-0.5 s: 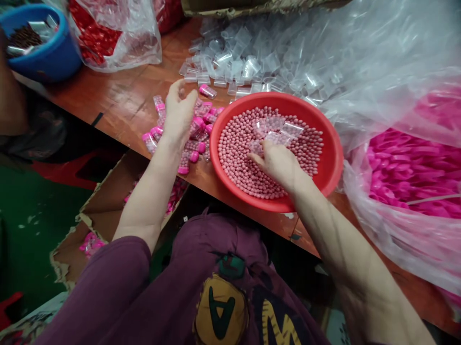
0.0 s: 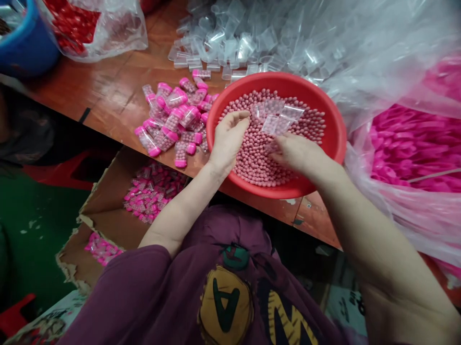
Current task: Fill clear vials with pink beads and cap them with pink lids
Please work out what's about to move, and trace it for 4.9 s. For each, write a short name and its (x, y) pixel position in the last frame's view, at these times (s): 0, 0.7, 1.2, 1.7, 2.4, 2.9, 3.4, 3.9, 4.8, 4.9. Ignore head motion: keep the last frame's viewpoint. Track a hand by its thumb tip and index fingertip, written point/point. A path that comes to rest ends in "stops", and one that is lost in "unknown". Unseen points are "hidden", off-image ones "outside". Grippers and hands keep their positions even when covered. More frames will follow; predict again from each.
clear vial with pink beads: (272, 148) (262, 160) (267, 150) (275, 136) (285, 152) (286, 149) (283, 147) (275, 151) (276, 156) (278, 156)
left hand: (246, 118)/(248, 114) (250, 122)/(255, 118) (251, 120)/(255, 116) (273, 141)/(273, 130) (286, 149)/(290, 144) (284, 152)/(289, 138) (281, 153)/(287, 141) (277, 143)/(280, 138) (279, 136)/(283, 142) (279, 139)/(284, 143)
right hand: (271, 152)/(272, 149) (262, 168)/(255, 156) (275, 151)/(273, 153) (265, 146)/(271, 138) (278, 176)/(275, 183) (273, 177)/(271, 180) (305, 140)/(291, 131) (374, 141)/(362, 134) (370, 155)/(366, 156) (360, 160)/(356, 162)

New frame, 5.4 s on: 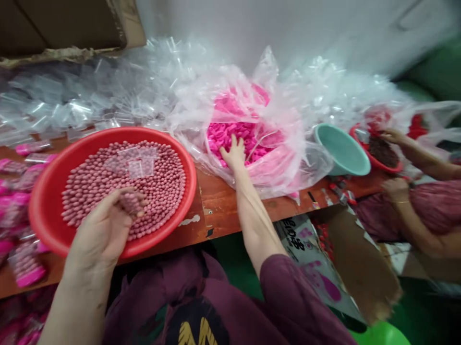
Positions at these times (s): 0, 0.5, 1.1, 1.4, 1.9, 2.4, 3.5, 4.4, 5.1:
clear vial with pink beads: (132, 202) (130, 202) (127, 201) (128, 200) (127, 198) (126, 199) (123, 201) (124, 201) (141, 196)
handful of pink lids: hidden (205, 157) (205, 166) (204, 164) (206, 186) stops
pink lid: hidden hidden hidden hidden hidden hidden (236, 192) (231, 208) (224, 183)
left hand: (126, 190)/(131, 190) (123, 187)/(131, 188) (119, 183)/(128, 188) (118, 183)/(127, 188) (109, 180)/(125, 185) (109, 184)/(128, 188) (93, 180)/(125, 189) (112, 187)/(123, 190) (137, 193)/(142, 183)
right hand: (221, 147)/(232, 135) (203, 173)/(197, 164) (214, 156)/(215, 140) (211, 166)/(207, 158) (222, 188)/(219, 179) (227, 191)/(223, 186) (234, 192)/(239, 194) (232, 211)/(233, 211) (217, 186)/(225, 177)

